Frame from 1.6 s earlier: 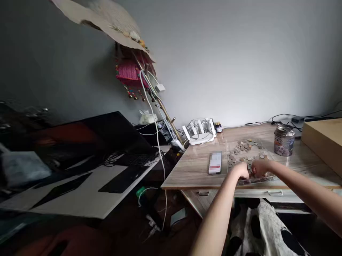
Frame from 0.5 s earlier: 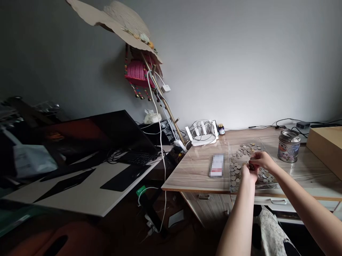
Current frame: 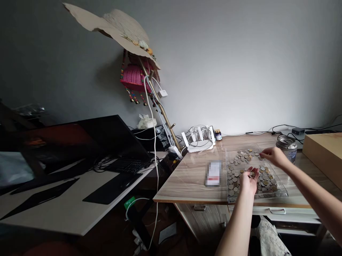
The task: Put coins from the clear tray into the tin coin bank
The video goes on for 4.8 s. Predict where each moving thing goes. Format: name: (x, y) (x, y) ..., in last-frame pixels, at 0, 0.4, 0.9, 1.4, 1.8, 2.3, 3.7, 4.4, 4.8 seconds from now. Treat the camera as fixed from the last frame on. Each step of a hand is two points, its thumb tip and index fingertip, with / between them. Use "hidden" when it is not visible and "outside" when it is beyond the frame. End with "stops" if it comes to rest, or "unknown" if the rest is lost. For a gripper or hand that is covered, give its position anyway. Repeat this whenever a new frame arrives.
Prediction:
left hand: (251, 172)/(250, 168) (252, 169)/(252, 167) (253, 167)/(255, 167) (254, 167)/(256, 167) (257, 176)/(256, 168) (259, 172)/(258, 168) (257, 174)/(254, 165) (252, 167)/(254, 165) (249, 166)/(255, 164)
right hand: (260, 155)/(261, 158) (284, 138)/(286, 140) (282, 137)/(283, 137) (254, 164)/(254, 167) (288, 140)/(287, 140) (273, 144)/(272, 143) (267, 154)/(267, 155) (283, 137)/(283, 137) (287, 140)/(286, 139)

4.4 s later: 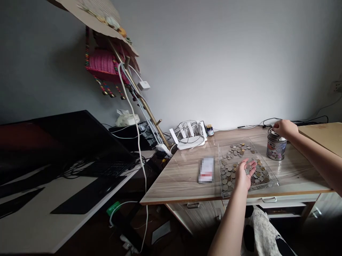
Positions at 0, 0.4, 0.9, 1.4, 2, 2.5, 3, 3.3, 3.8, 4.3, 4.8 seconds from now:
left hand: (245, 161)/(247, 159) (242, 160)/(248, 158) (243, 160)/(245, 158) (240, 161)/(246, 159) (240, 161)/(246, 159) (237, 163)/(244, 160) (239, 162)/(246, 159) (238, 161)/(246, 159) (234, 163)/(241, 158) (240, 160)/(248, 157) (242, 161)/(249, 159)
right hand: (274, 130)/(274, 130) (278, 133)/(277, 132) (254, 159)/(251, 157) (254, 154)/(254, 154) (276, 131)/(276, 130) (244, 172)/(245, 174) (277, 128)/(278, 128) (275, 129)/(276, 129) (245, 172)/(242, 173) (279, 129)/(277, 126) (277, 133)/(277, 131)

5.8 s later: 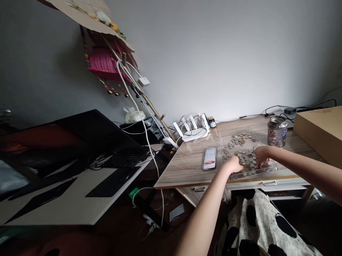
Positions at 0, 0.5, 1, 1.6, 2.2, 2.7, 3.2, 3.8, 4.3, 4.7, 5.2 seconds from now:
handful of coins: hidden hidden (247, 167) (243, 165) (241, 154) (242, 154) (242, 154) (242, 154) (239, 157) (241, 154) (241, 153)
single coin: hidden hidden hidden hidden hidden hidden hidden hidden hidden (244, 158) (254, 172)
left hand: (243, 166)/(239, 164) (247, 170)/(246, 166) (248, 174)/(249, 172) (246, 163)/(245, 160) (237, 151)/(239, 148) (236, 148)/(241, 146) (236, 149)/(243, 146) (237, 150)/(244, 146) (235, 151)/(239, 150) stops
right hand: (261, 170)/(261, 163) (261, 171)/(259, 168) (254, 174)/(253, 172) (250, 154)/(254, 154) (239, 146)/(242, 147) (240, 145)/(242, 149) (259, 120)/(259, 119) (272, 119)/(273, 118) (240, 158)/(238, 159) (247, 160)/(245, 160) (260, 178)/(262, 182)

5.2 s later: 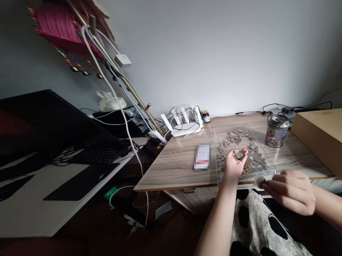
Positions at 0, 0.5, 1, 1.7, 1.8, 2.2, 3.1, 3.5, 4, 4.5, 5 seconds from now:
handful of coins: (239, 154) (240, 156) (241, 159) (244, 160) (244, 160) (245, 161) (243, 159) (241, 159) (242, 161) (244, 158) (242, 157)
single coin: (260, 182) (279, 118) hidden hidden hidden hidden hidden hidden hidden hidden hidden
left hand: (233, 150)/(239, 148) (239, 150)/(243, 149) (243, 146)/(244, 154) (244, 152)/(249, 153) (245, 153)/(249, 153) (248, 151)/(249, 155) (240, 150)/(243, 149) (240, 147)/(245, 149) (242, 149)/(246, 151) (237, 150)/(244, 148) (230, 149)/(239, 149)
right hand: (268, 190)/(270, 194) (281, 119)/(281, 118) (243, 156)/(243, 155) (276, 119)/(276, 118) (275, 119)/(274, 118) (275, 118)/(275, 115) (278, 115)/(279, 115) (277, 117)/(277, 117) (242, 153)/(244, 152) (279, 118)/(279, 118) (247, 148)/(247, 149)

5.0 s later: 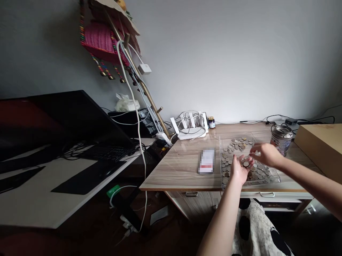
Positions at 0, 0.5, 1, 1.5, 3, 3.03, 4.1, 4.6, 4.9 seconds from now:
left hand: (235, 154)/(244, 155) (234, 156)/(243, 157) (241, 156)/(245, 155) (248, 162)/(247, 154) (248, 162)/(245, 154) (248, 162)/(245, 154) (248, 164)/(245, 154) (249, 160)/(246, 153) (247, 158)/(247, 154)
right hand: (251, 154)/(251, 155) (249, 158)/(249, 165) (258, 150)/(256, 152) (286, 128)/(286, 128) (283, 130)/(280, 128) (283, 130)/(281, 129) (275, 124)/(275, 126) (284, 127)/(284, 128) (277, 128)/(278, 129)

